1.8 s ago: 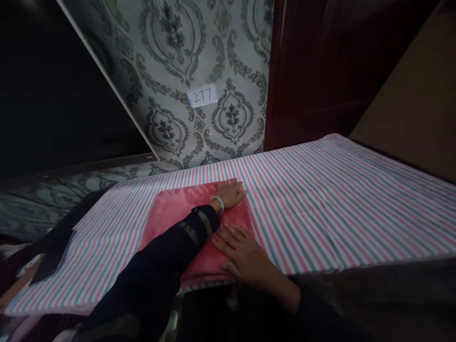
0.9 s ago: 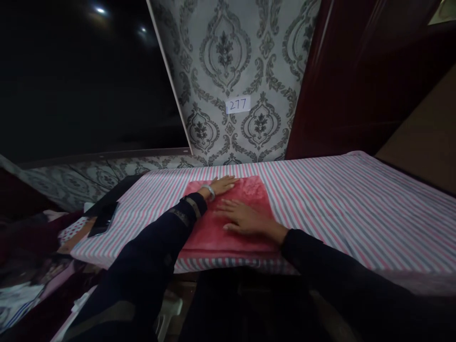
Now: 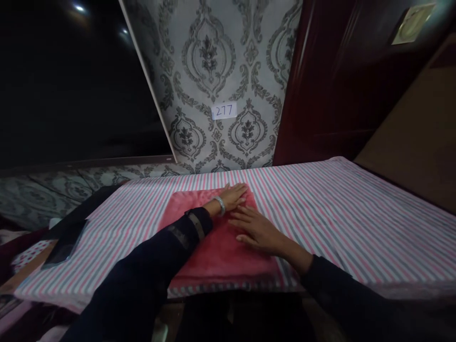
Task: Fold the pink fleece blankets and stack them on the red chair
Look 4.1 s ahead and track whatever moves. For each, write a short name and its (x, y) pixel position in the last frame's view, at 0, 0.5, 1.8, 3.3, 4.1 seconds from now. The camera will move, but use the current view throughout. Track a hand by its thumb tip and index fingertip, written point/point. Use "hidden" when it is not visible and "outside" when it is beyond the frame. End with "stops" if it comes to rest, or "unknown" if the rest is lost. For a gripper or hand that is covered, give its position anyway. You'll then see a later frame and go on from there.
left hand: (242, 199)/(247, 189) (253, 202)/(250, 192) (213, 208)/(219, 198) (149, 302)/(156, 274) (161, 278)/(172, 254)
right hand: (234, 242)/(226, 224) (239, 255)/(227, 236) (203, 300)/(185, 275) (155, 289)/(143, 273) (256, 273)/(241, 252)

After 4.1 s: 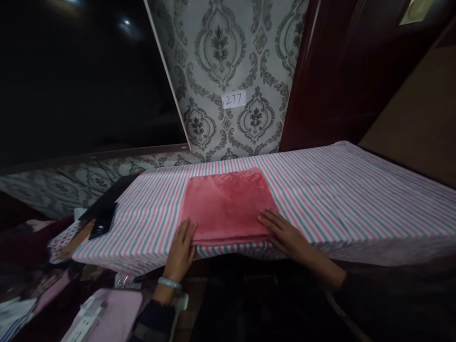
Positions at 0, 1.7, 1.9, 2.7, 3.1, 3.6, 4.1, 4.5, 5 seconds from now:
pink fleece blanket: (229, 205) (242, 198) stops
left hand: (190, 242)/(197, 223) (209, 169)/(206, 172) (210, 172)/(208, 178) (204, 198)/(202, 198) (222, 167)/(219, 160) (225, 176)/(220, 174) (210, 175)/(208, 174) (246, 174)/(244, 168) (222, 178)/(215, 173)
right hand: (270, 235)/(258, 217) (260, 164)/(260, 162) (263, 166)/(261, 164) (280, 194)/(277, 186) (251, 163)/(249, 155) (248, 174)/(250, 171) stops

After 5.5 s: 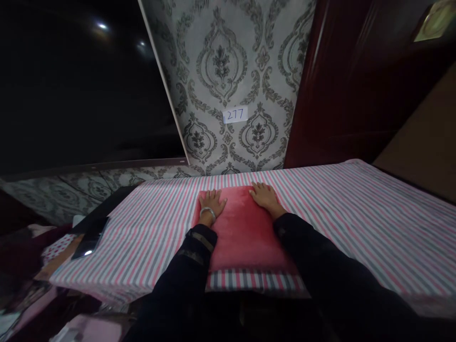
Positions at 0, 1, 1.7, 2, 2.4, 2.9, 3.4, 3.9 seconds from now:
left hand: (224, 199)/(220, 191) (222, 198)/(219, 190) (262, 195)/(261, 185) (257, 198)/(253, 189) (204, 199)/(197, 193) (258, 232)/(252, 216) (203, 227)/(198, 214) (230, 230)/(225, 215)
right hand: (250, 189)/(252, 182) (264, 190)/(268, 182) (278, 184)/(268, 178) (269, 185)/(263, 182) (269, 182)/(265, 181) (282, 203)/(273, 192) (265, 201)/(262, 189) (278, 250)/(277, 229)

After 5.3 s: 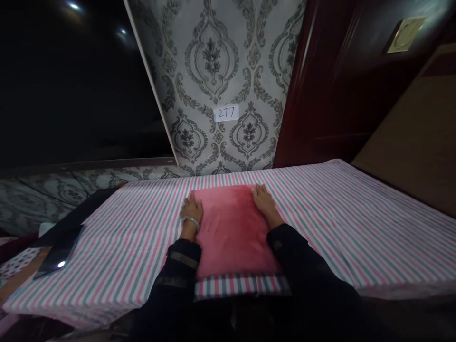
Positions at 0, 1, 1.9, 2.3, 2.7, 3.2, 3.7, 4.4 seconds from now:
left hand: (199, 201)/(192, 195) (196, 191)/(196, 195) (184, 260)/(188, 249) (206, 264)/(208, 237) (212, 267)/(218, 240) (220, 201)/(216, 192) (217, 202)/(213, 194) (245, 240)/(240, 221)

